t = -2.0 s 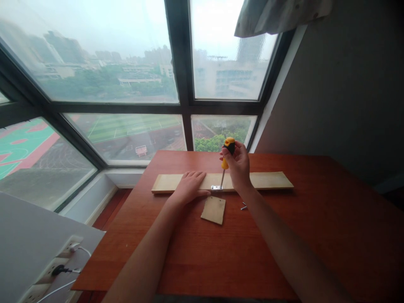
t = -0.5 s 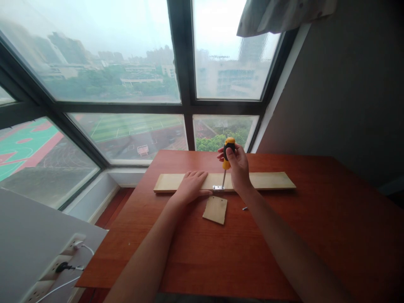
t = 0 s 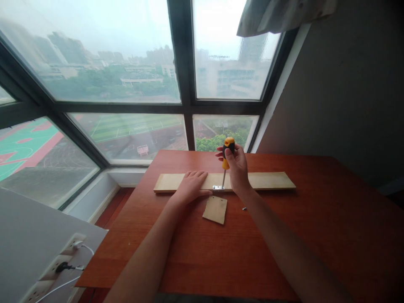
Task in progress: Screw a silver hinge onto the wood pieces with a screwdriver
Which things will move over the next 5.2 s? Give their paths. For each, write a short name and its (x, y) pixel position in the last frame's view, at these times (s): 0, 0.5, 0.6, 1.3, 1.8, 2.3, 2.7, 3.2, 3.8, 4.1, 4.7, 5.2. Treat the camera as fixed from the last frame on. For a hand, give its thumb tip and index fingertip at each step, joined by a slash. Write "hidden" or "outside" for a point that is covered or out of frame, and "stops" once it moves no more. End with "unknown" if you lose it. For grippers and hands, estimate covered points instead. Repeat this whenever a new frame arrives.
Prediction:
right hand: (227, 150)/(228, 146) (225, 151)/(229, 146) (224, 152)/(232, 145) (228, 152)/(233, 144) (228, 152)/(233, 143) (231, 151)/(234, 142) (230, 151)/(234, 143) (231, 152)/(233, 143) (225, 153)/(232, 143) (232, 151)/(234, 141) (230, 151)/(230, 139) (232, 149)/(230, 138)

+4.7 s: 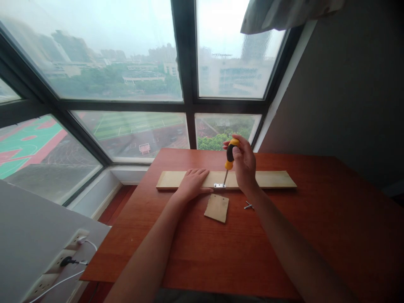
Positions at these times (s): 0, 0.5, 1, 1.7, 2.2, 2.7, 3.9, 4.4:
right hand: (233, 149)/(232, 137) (235, 148)/(233, 137) (231, 149)/(231, 138) (229, 151)/(226, 142) (229, 151)/(226, 141) (233, 149)/(225, 141) (229, 150)/(229, 140) (231, 154)/(229, 139)

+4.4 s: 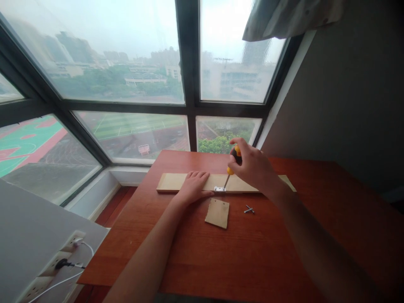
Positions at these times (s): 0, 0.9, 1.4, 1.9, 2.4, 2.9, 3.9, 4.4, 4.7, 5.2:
right hand: (233, 157)/(230, 143) (226, 156)/(226, 144) (234, 161)/(226, 141) (228, 155)/(226, 141) (227, 156)/(225, 141) (226, 151)/(225, 144) (221, 153)/(228, 147) (231, 152)/(233, 142) (234, 152)/(234, 144) (231, 149)/(229, 146)

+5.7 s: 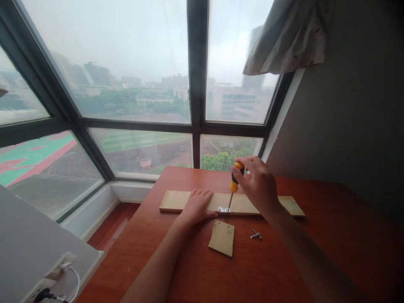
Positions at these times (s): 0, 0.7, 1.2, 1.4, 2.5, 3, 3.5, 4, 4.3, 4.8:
yellow and black screwdriver: (234, 186) (237, 186) (238, 187) (238, 185) (232, 185) (227, 186) stops
right hand: (237, 169)/(235, 163) (236, 170)/(238, 162) (235, 173)/(237, 163) (240, 174)/(235, 159) (239, 175)/(232, 164) (230, 177)/(223, 167) (230, 179)/(222, 169) (228, 179)/(220, 171) (222, 174)/(226, 172) (224, 175)/(224, 172)

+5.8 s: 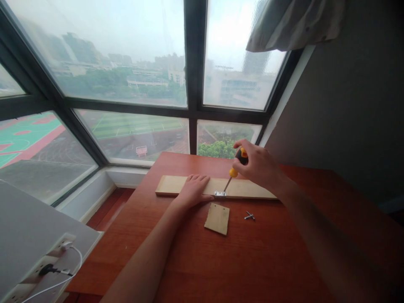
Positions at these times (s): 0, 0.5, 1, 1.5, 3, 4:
yellow and black screwdriver: (234, 172) (237, 171) (233, 174) (234, 173) (248, 181) (253, 187)
right hand: (235, 160)/(234, 149) (241, 160)/(240, 150) (234, 165)/(232, 159) (236, 164)/(233, 155) (226, 171)/(227, 174) (230, 190)/(227, 192)

